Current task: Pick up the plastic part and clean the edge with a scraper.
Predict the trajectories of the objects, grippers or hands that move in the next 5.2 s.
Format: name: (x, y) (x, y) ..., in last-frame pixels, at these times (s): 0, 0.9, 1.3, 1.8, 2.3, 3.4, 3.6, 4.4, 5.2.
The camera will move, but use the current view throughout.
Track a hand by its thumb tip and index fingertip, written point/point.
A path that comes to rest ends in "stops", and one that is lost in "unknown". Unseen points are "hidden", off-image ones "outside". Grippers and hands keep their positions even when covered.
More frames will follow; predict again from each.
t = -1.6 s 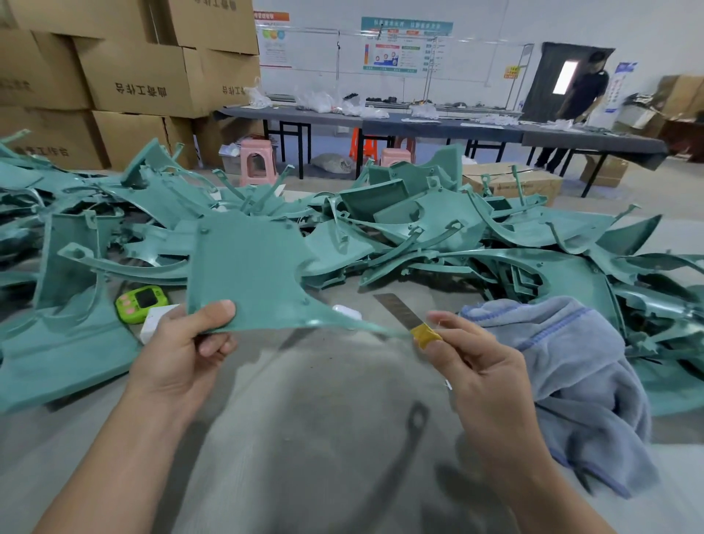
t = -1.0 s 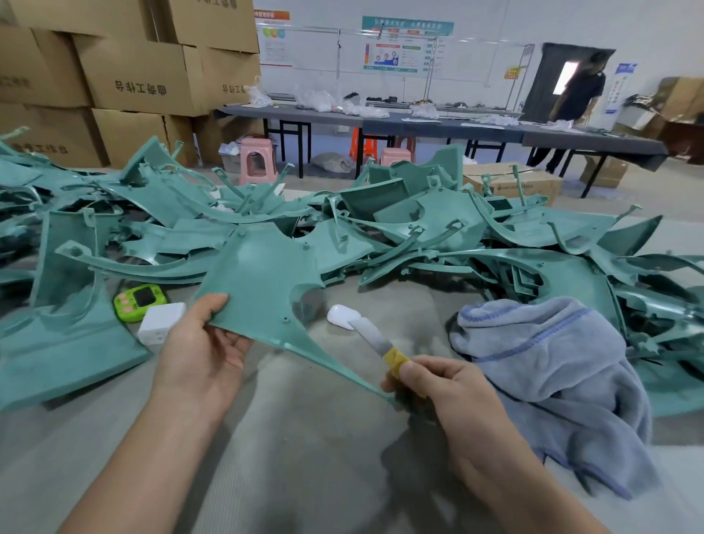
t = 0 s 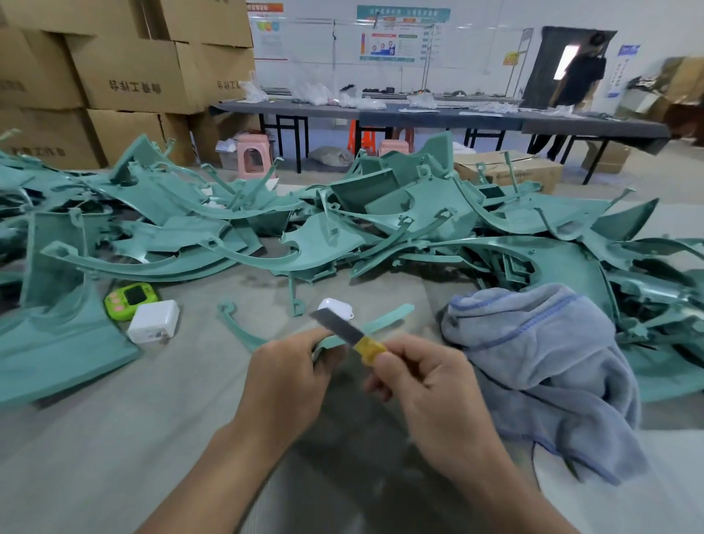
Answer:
large green plastic part with curved arm: (336, 340) (355, 333) (402, 351) (414, 354) (399, 351) (365, 335) (362, 331) (285, 318) (333, 391)
small green plastic part with thin arm: (321, 242) (321, 242) (321, 242) (321, 242) (321, 242) (321, 242) (321, 242) (321, 242) (305, 292)
yellow-handled scraper: (361, 344) (406, 317) (455, 297) (465, 297) (424, 314) (418, 319) (422, 316) (454, 298) (434, 306)
left hand: (335, 343)/(335, 343) (334, 353)/(346, 325) (337, 375)/(381, 337) (370, 397)/(394, 340) (405, 398)/(407, 309) (352, 363)/(363, 330) (343, 362)/(347, 343) (253, 342)/(267, 342) (272, 372)/(286, 344)
right hand: (377, 355)/(371, 375) (411, 331)/(403, 368) (444, 317)/(431, 329) (467, 320)/(444, 327) (425, 328)/(410, 356) (422, 337)/(425, 367) (428, 329)/(432, 356) (453, 316)/(444, 340) (436, 328)/(430, 353)

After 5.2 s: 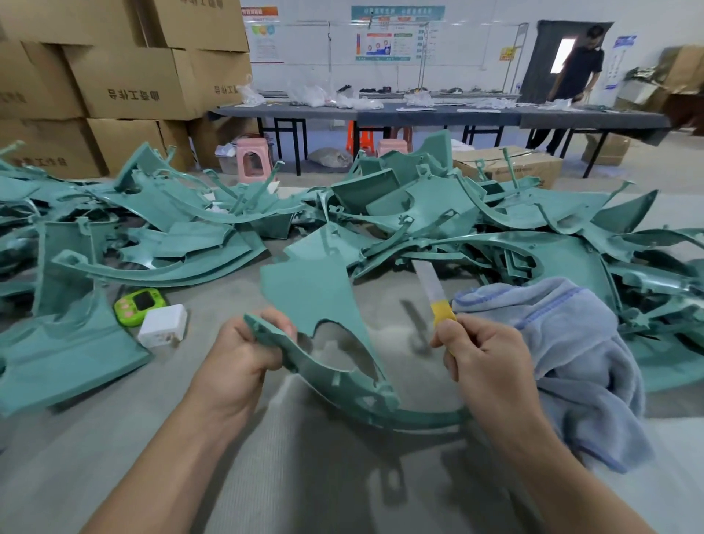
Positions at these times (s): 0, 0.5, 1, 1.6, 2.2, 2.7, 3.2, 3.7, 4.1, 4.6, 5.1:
large green plastic part with curved arm: (341, 388) (307, 356) (312, 360) (308, 361) (308, 362) (308, 359) (317, 369) (318, 368) (315, 367) (286, 340) (246, 316)
small green plastic part with thin arm: (311, 292) (311, 298) (311, 303) (299, 299) (253, 269) (260, 258) stops
yellow-handled scraper: (438, 303) (369, 352) (411, 331) (405, 333) (421, 234) (419, 313) (414, 363) (383, 363) (396, 369) (427, 340) (403, 422)
left hand: (281, 371)/(294, 343) (263, 346)/(274, 335) (260, 343)/(275, 337) (261, 348)/(278, 337) (262, 344)/(276, 340) (260, 352)/(278, 340) (267, 352)/(280, 350) (265, 351)/(285, 347) (264, 351)/(289, 345) (253, 315)/(267, 299) (188, 296)/(202, 282)
right hand: (440, 324)/(435, 348) (380, 365)/(395, 399) (421, 341)/(439, 382) (391, 364)/(380, 364) (390, 260)/(387, 250) (420, 331)/(410, 363) (421, 363)/(441, 406) (395, 368)/(412, 410) (409, 370)/(430, 414) (436, 351)/(444, 385) (483, 335)/(518, 283)

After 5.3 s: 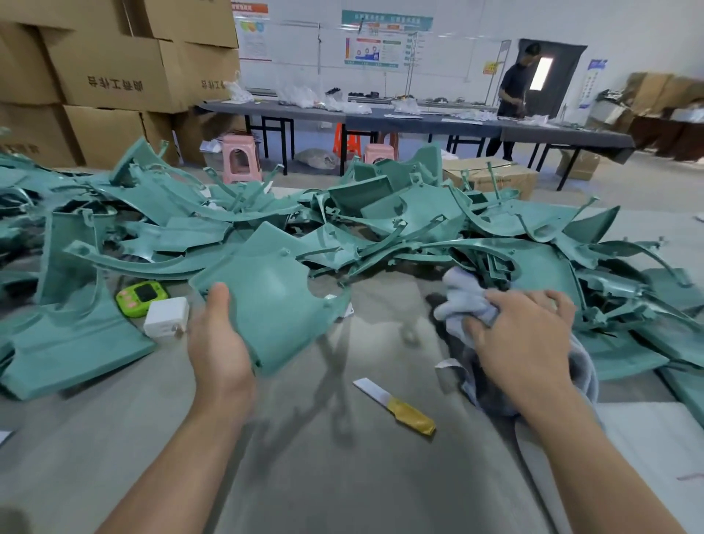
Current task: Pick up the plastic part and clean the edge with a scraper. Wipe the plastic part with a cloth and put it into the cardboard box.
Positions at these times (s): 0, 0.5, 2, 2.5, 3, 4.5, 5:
large green plastic part with curved arm: (269, 306) (247, 294) (333, 327) (312, 329) (291, 331) (311, 357) (333, 363)
blue-grey cloth: (500, 336) (381, 355) (382, 339) (401, 372) (432, 381) (427, 336) (427, 336)
left hand: (219, 284)/(232, 267) (244, 290)/(290, 280) (301, 308)/(319, 300) unknown
right hand: (473, 317)/(479, 323) (284, 308)/(292, 288) (364, 300)/(356, 308) (283, 367)/(271, 321) (347, 323)/(347, 325) (324, 341)/(343, 280) (351, 345)/(342, 325)

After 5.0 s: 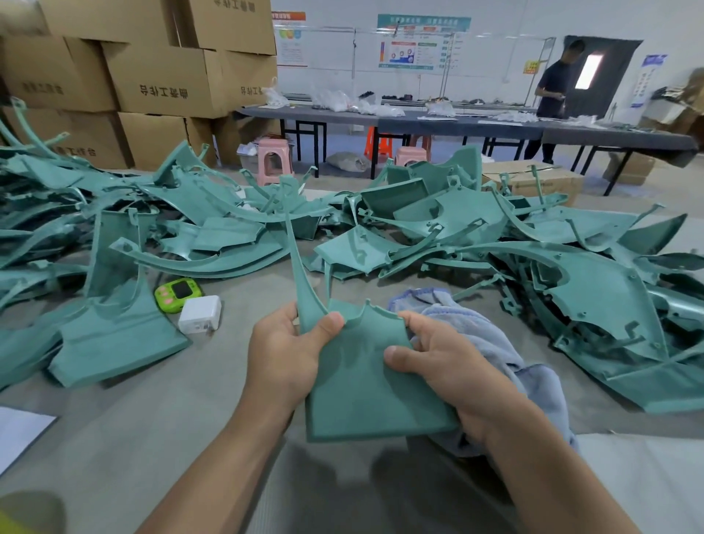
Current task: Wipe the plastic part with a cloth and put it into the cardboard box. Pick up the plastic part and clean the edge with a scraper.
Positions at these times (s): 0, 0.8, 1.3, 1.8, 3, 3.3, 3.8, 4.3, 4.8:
large green plastic part with curved arm: (363, 374) (383, 383) (451, 464) hidden hidden hidden hidden hidden hidden
small green plastic part with thin arm: (359, 337) (359, 337) (359, 337) (359, 337) (359, 337) (359, 337) (359, 337) (360, 336) (268, 278)
blue-grey cloth: (489, 358) (489, 358) (489, 358) (489, 358) (489, 358) (489, 358) (489, 358) (510, 345) (582, 364)
left hand: (341, 315)/(339, 310) (308, 314)/(304, 287) (359, 292)/(391, 307) outside unknown
right hand: (381, 355)/(373, 333) (402, 370)/(387, 353) (471, 422)/(454, 394) outside unknown

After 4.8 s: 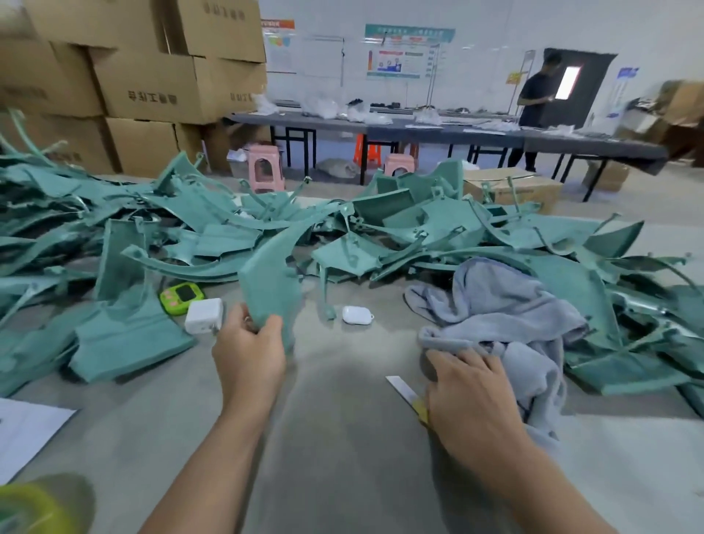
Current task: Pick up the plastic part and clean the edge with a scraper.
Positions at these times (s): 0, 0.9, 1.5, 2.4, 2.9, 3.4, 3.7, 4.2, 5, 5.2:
small green plastic part with thin arm: (271, 281) (311, 293) (334, 337) (337, 335) (321, 345) (344, 368) (341, 368) (337, 361) (345, 365) (342, 364)
yellow-handled scraper: (416, 404) (414, 302) (375, 341) (437, 321) (436, 315) (459, 325) (442, 337) (462, 335) (410, 342) (404, 347)
left hand: (272, 323)/(270, 317) (288, 329)/(300, 284) (304, 353)/(333, 322) (321, 347)/(341, 311) (319, 348)/(316, 345) (328, 369)/(337, 364) (325, 371)/(336, 367) (324, 364)/(333, 359) (331, 366)/(347, 358) (327, 365)/(337, 362)
right hand: (426, 390)/(426, 384) (408, 312)/(409, 321) (377, 350)/(379, 362) (437, 327)/(446, 352) (435, 326)/(445, 342) (462, 327)/(471, 344) (439, 338)/(446, 353) (466, 339)/(474, 354) (415, 353)/(433, 360) (408, 356)/(425, 365)

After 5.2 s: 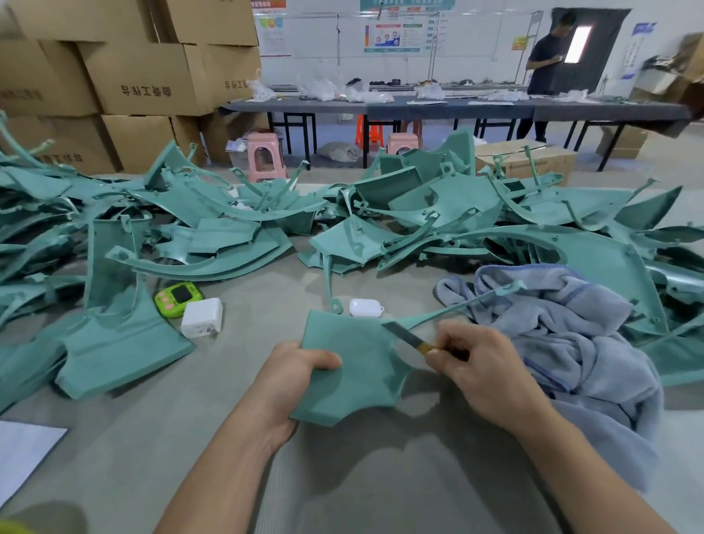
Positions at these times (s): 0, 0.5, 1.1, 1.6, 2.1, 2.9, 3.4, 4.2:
small green plastic part with thin arm: (352, 364) (359, 365) (359, 365) (342, 339) (341, 327) (360, 310) (341, 326) (342, 325)
yellow-handled scraper: (419, 345) (413, 354) (430, 371) (417, 339) (423, 328) (418, 326) (414, 326) (422, 320)
left hand: (335, 367)/(346, 364) (341, 370)/(350, 361) (346, 367)/(354, 361) (336, 342)/(336, 330) (334, 330)/(333, 316) (354, 327)/(349, 339) (335, 333)/(340, 323) (324, 324)/(335, 322)
right hand: (424, 354)/(444, 364) (421, 363)/(434, 368) (437, 380)/(458, 381) (422, 355)/(432, 357) (427, 336)/(444, 354) (418, 332)/(421, 351) (419, 337)/(430, 348) (423, 329)/(438, 349)

